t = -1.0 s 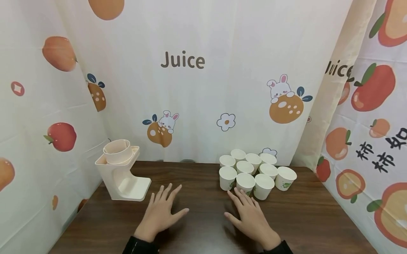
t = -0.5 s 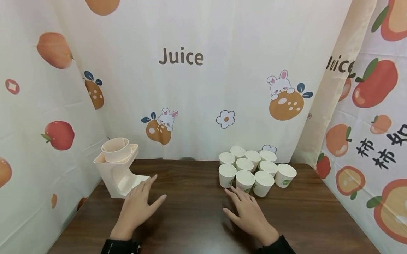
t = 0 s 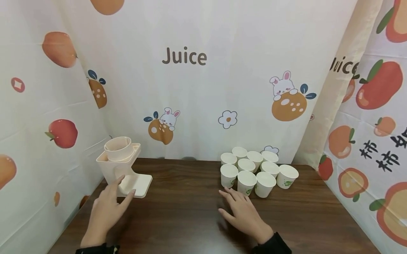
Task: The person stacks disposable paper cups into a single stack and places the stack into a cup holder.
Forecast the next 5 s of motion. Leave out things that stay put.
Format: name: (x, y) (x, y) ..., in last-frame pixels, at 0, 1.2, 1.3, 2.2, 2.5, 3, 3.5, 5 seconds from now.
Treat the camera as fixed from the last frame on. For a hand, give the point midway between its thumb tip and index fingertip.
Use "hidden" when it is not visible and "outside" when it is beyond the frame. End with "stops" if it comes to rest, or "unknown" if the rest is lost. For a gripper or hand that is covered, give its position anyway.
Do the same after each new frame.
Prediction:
cream plastic cup holder: (121, 169) (121, 169) (121, 169) (122, 170) (123, 170) (125, 171) (131, 173) (152, 179)
left hand: (126, 184) (105, 173) (106, 173) (106, 174) (107, 174) (110, 177) (118, 180) (138, 186)
right hand: (220, 202) (203, 208) (202, 208) (195, 212) (196, 211) (203, 210) (210, 209) (233, 207)

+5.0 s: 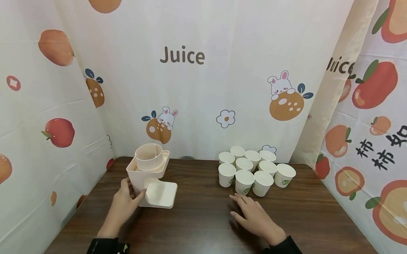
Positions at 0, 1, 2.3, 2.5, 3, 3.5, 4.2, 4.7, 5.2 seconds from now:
white paper cup: (244, 182) (244, 182) (244, 182) (244, 182) (244, 182) (242, 183) (242, 183) (241, 186) (235, 193)
left hand: (135, 186) (136, 188) (167, 198) (172, 198) (186, 199) (198, 200) (205, 202) (209, 200) (215, 203)
right hand: (231, 206) (238, 203) (242, 192) (242, 189) (241, 178) (239, 177) (237, 177) (236, 180) (231, 187)

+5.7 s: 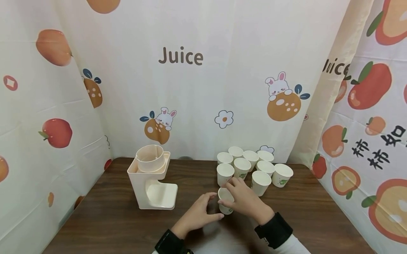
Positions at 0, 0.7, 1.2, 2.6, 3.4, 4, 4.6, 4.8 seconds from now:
white paper cup: (226, 200) (218, 209) stops
white paper cup: (261, 183) (261, 183) (261, 183) (261, 183) (257, 184) (256, 184) (257, 189) (257, 191)
right hand: (221, 197) (212, 208) (212, 209) (248, 179) (254, 176) (254, 177) (253, 184) (252, 188)

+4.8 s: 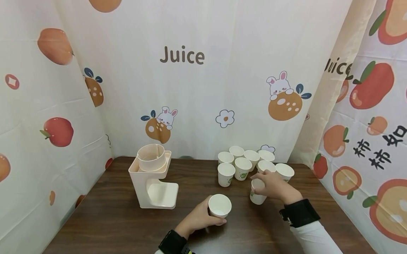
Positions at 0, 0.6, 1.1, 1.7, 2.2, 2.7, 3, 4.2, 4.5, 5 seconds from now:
white paper cup: (258, 191) (255, 195) (252, 189) (240, 187) (226, 196) (219, 207) stops
right hand: (253, 187) (250, 191) (247, 184) (234, 184) (220, 196) (212, 206) (212, 209) (213, 201) (217, 192) (221, 179)

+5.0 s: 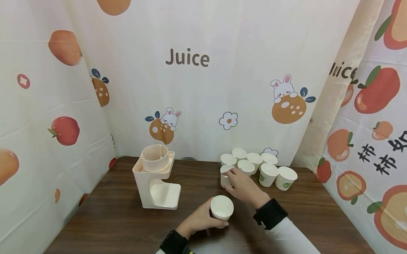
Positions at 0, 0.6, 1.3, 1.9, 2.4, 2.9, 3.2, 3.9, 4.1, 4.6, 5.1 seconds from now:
white paper cup: (222, 207) (222, 207) (222, 207) (221, 207) (221, 207) (222, 207) (222, 207) (222, 207) (222, 207) (221, 211) (221, 216)
white paper cup: (226, 176) (226, 178) (226, 178) (228, 183) (234, 191) (237, 194) (237, 193) (236, 189) (235, 190) (227, 195) (222, 204)
right hand: (224, 180) (223, 172) (222, 172) (224, 178) (228, 188) (231, 192) (233, 190) (232, 183) (231, 185) (222, 194) (217, 201)

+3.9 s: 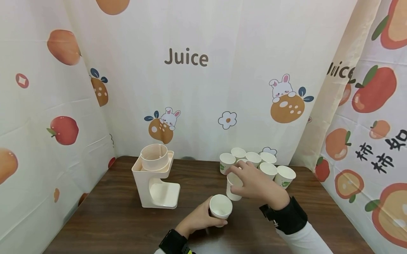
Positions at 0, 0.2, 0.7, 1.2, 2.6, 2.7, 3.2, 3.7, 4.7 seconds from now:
white paper cup: (221, 206) (221, 206) (220, 210) (220, 215) hidden hidden hidden (221, 215) (221, 215)
white paper cup: (235, 187) (233, 188) (226, 193) (221, 202) (219, 208) (219, 208) stops
right hand: (231, 182) (230, 184) (221, 192) (216, 200) (212, 213) (212, 213) (213, 206) (220, 193) (238, 170)

